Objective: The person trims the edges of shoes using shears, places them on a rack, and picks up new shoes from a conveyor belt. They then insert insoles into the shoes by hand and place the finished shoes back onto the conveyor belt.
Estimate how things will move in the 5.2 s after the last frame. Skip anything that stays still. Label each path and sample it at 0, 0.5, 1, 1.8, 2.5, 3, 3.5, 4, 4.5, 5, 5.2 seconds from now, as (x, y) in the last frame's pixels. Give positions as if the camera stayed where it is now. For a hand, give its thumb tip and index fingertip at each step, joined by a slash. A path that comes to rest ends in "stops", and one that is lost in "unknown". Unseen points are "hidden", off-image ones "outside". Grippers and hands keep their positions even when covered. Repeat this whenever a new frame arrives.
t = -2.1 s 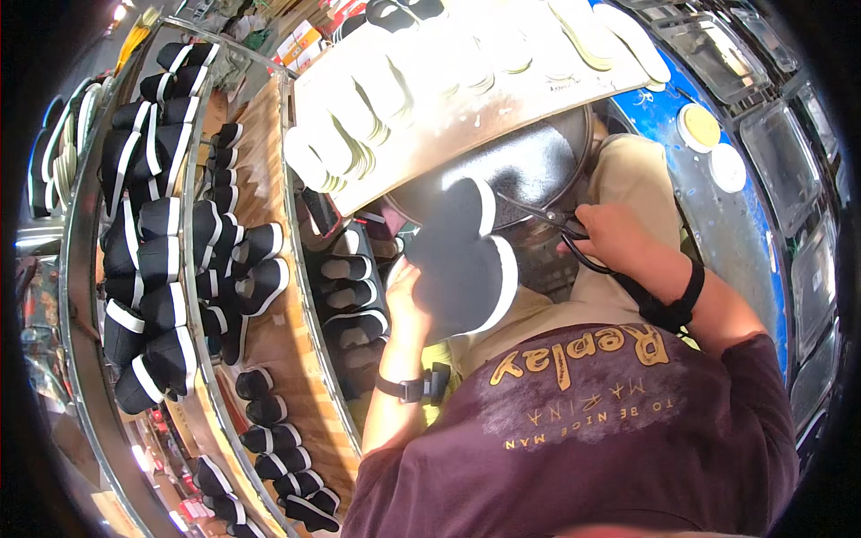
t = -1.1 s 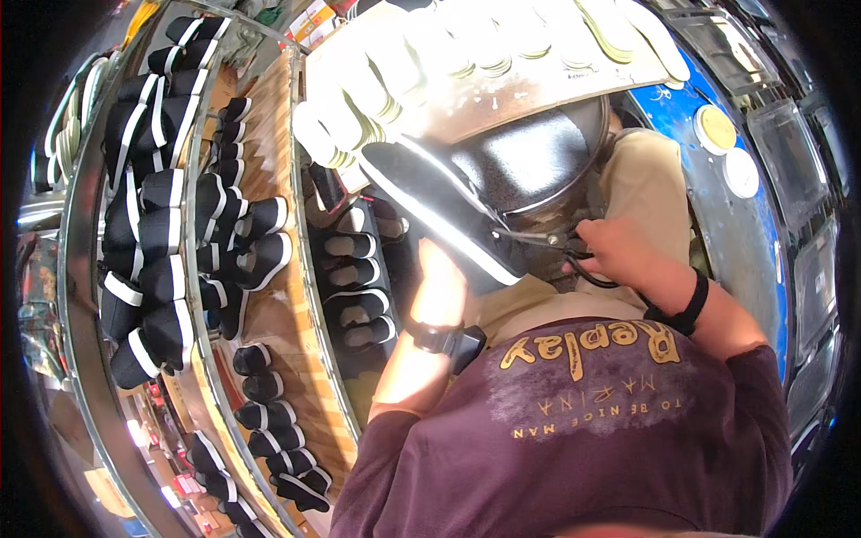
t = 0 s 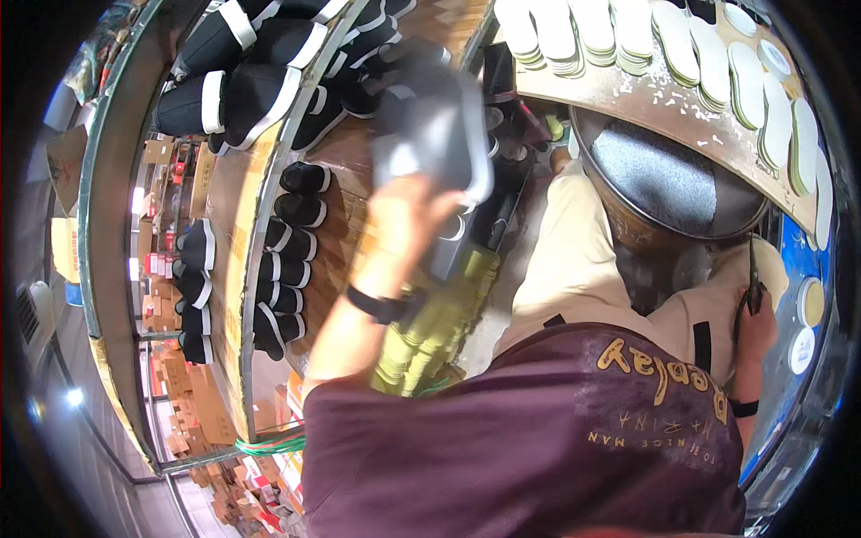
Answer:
black metal shears: (753, 280) (746, 278) (746, 275) outside hidden hidden (785, 392) (664, 250) (714, 263) (748, 254) (725, 229)
pair of black slip-on shoes: (430, 132) (303, 197) hidden hidden hidden hidden hidden hidden hidden hidden hidden
pair of black slip-on shoes: hidden hidden hidden outside outside outside (811, 313) (670, 163) (706, 188) (666, 180) (641, 185)
left hand: (459, 200)/(428, 196) (310, 173)/(287, 170) (624, 154)/(622, 147) (627, 177)/(612, 170) (604, 165)/(592, 158) (632, 187)/(614, 182) (653, 208)/(647, 208) (636, 199)/(637, 170) (714, 213)/(677, 206) (655, 177)/(655, 184) (635, 175)/(642, 190)
right hand: (747, 294)/(760, 292) (743, 297)/(756, 293) (740, 294)/(749, 296) outside outside outside (785, 400)/(795, 402) (666, 261)/(674, 249) (698, 285)/(706, 270) (734, 271)/(756, 263) (710, 256)/(729, 246)

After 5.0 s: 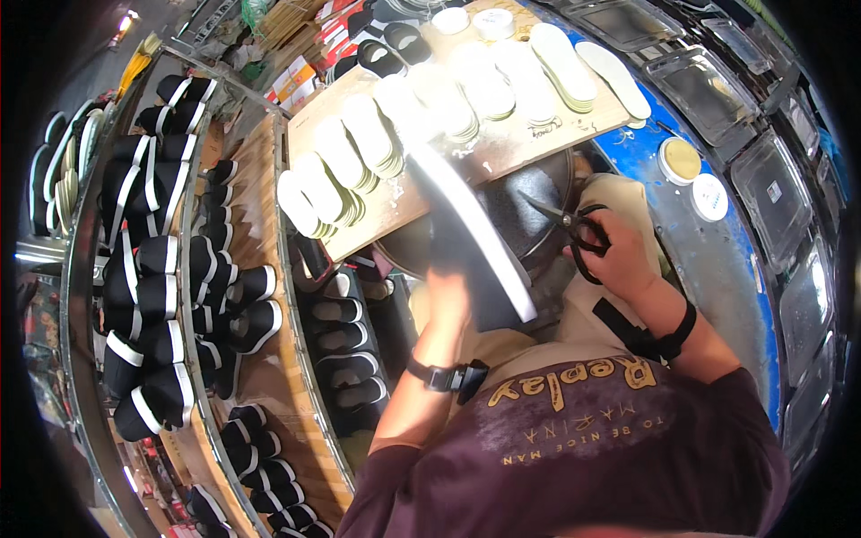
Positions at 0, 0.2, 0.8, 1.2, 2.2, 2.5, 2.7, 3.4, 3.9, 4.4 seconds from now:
black metal shears: (572, 226) (532, 236) (533, 228) (542, 224) hidden hidden hidden hidden hidden hidden
pair of black slip-on shoes: (471, 239) (454, 263) (454, 283) (455, 288) (505, 218) stops
white and green insole: hidden hidden hidden hidden hidden hidden (487, 75) (429, 56) (377, 272) (500, 276)
white and green insole: hidden hidden hidden hidden hidden (527, 74) (527, 77) (524, 46) (606, 197) (543, 264)
left hand: (461, 246)/(468, 248) (443, 262)/(462, 261) (454, 276)/(471, 274) (454, 277)/(476, 273) (498, 244)/(493, 227) (421, 164)/(418, 160) (492, 118)/(484, 109) (407, 106)/(406, 98) (294, 310)/(302, 312) (505, 335)/(501, 330)
right hand: (571, 252)/(585, 225) (534, 270)/(550, 240) (524, 257)/(551, 242) (542, 252)/(568, 238) (636, 186)/(639, 176) (546, 123)/(548, 111) (542, 127)/(545, 117) (562, 75)/(558, 68) (682, 160)/(670, 153) (572, 324)/(563, 317)

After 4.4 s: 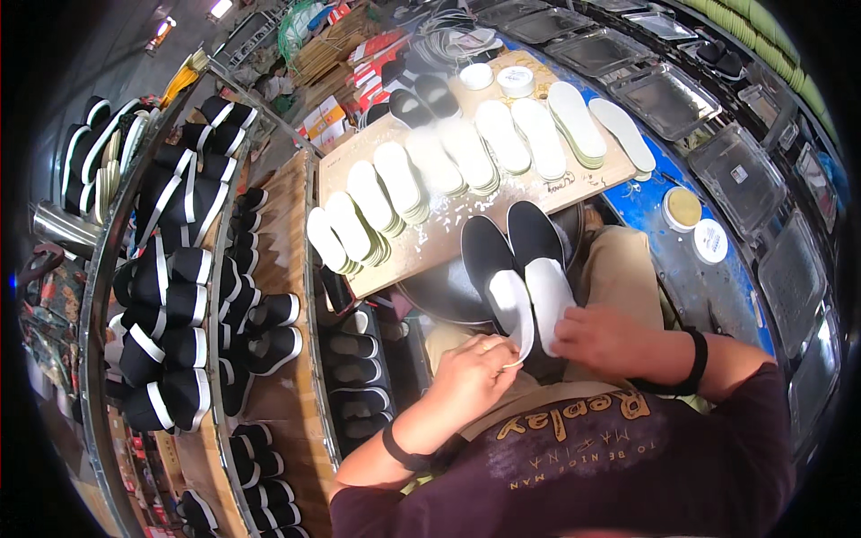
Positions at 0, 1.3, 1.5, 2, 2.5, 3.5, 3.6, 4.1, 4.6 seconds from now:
pair of black slip-on shoes: (515, 262) (514, 261) (513, 261) (508, 260) (499, 260) (499, 262) (498, 262) (502, 264) (506, 267)
white and green insole: (513, 309) (513, 298) (509, 292) (489, 282) (487, 284) (476, 281) (478, 280) (483, 287) (503, 298)
white and green insole: (550, 299) (546, 271) stops
left hand: (515, 363)/(512, 358) (521, 340)/(523, 329) (515, 329)/(517, 317) (505, 320)/(508, 310) (488, 300)/(486, 292) (471, 283)/(460, 281) (471, 283)/(461, 280) (471, 281)/(458, 279) (496, 299)/(486, 285)
right hand: (576, 354)/(568, 348) (553, 309)/(557, 305) (552, 314)/(558, 306) (551, 312)/(555, 308) (510, 304)/(518, 284) (493, 304)/(496, 300) (492, 308)/(496, 304) (500, 299)/(502, 293) (559, 327)/(561, 311)

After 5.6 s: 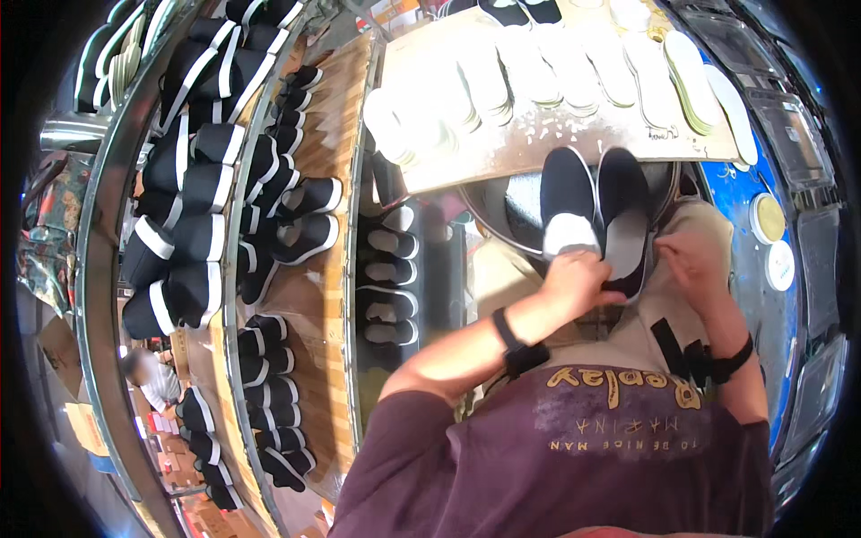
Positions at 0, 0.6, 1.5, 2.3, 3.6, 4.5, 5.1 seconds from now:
pair of black slip-on shoes: (597, 222) (306, 118) (316, 131) stops
pair of black slip-on shoes: hidden hidden hidden hidden hidden (635, 194) (577, 201)
left hand: (614, 299)/(595, 278) (328, 152)/(313, 148) (557, 244)/(552, 245) (539, 229)/(528, 236) (532, 220)/(519, 227) (563, 257)/(563, 252) (585, 205)/(566, 217)
right hand: (663, 258)/(662, 252) (693, 236)/(693, 234) (709, 252)/(710, 245) (774, 484)/(781, 484) unknown

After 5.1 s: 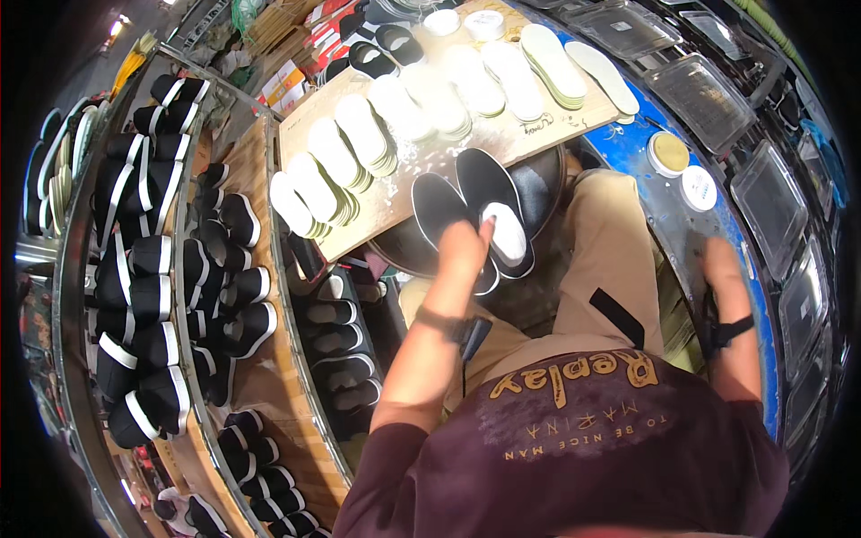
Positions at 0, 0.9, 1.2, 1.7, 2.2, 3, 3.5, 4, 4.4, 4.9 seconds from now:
black metal shears: hidden (507, 239) (488, 238) (551, 231) (722, 298) hidden hidden hidden hidden hidden
pair of black slip-on shoes: (475, 219) (436, 276) (446, 293) (445, 285) (477, 222) (469, 224) stops
white and green insole: hidden hidden hidden hidden hidden (334, 156) (312, 149) (367, 286) (462, 274) (475, 263)
white and green insole: hidden hidden hidden hidden hidden (365, 132) (364, 125) (535, 186) (506, 261) (503, 228)
left hand: (483, 220)/(471, 237) (433, 259)/(453, 255) (439, 271)/(455, 277) (433, 258)/(459, 248) (477, 245)/(471, 237) (358, 185)/(349, 171) (322, 169)/(322, 165) (298, 320)/(302, 314) (477, 329)/(469, 324) (487, 308)/(478, 306)
right hand: (703, 263)/(707, 257) (513, 271)/(526, 238) (498, 268)/(519, 243) (550, 242)/(573, 229) (729, 310)/(735, 299) (379, 169)/(381, 157) (381, 145)/(380, 144) (592, 137)/(580, 137) (545, 301)/(530, 291) (522, 265)/(522, 259)

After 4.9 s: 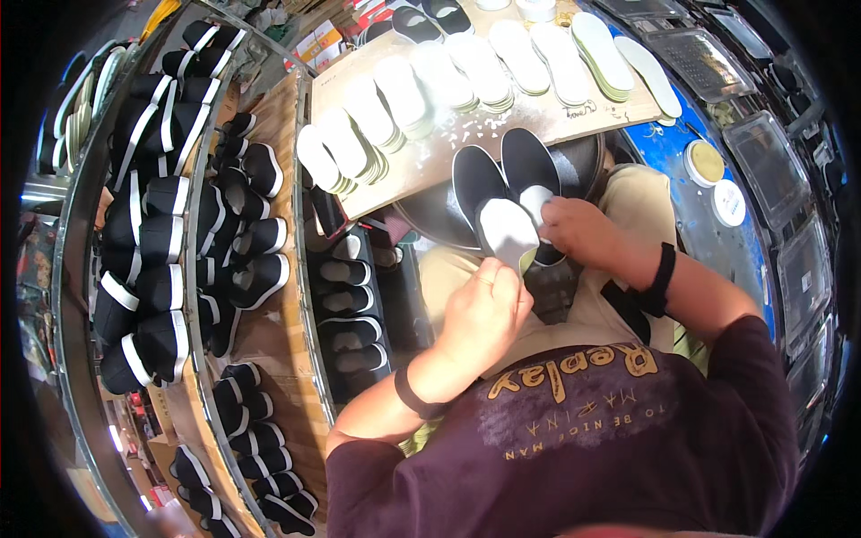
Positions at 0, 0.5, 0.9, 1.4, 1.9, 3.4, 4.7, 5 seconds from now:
pair of black slip-on shoes: (509, 192) (510, 191) (510, 199) (509, 201) (510, 202) (510, 200) (262, 101) (246, 95)
white and green insole: (509, 234) (517, 248) (491, 221) (489, 227) (486, 218) (489, 213) hidden hidden
left hand: (514, 284)/(505, 279) (535, 300)/(534, 288) (494, 242)/(494, 238) (492, 252)/(504, 248) (496, 250)/(497, 239) (519, 242)/(508, 233) (267, 134)/(249, 138) (310, 143)/(305, 145)
right hand: (551, 247)/(552, 240) (549, 245)/(556, 242) (545, 245)/(553, 246) (542, 245)/(552, 246) (536, 251)/(551, 243) (549, 256)/(549, 249) (623, 198)/(621, 193) (623, 196)/(621, 191)

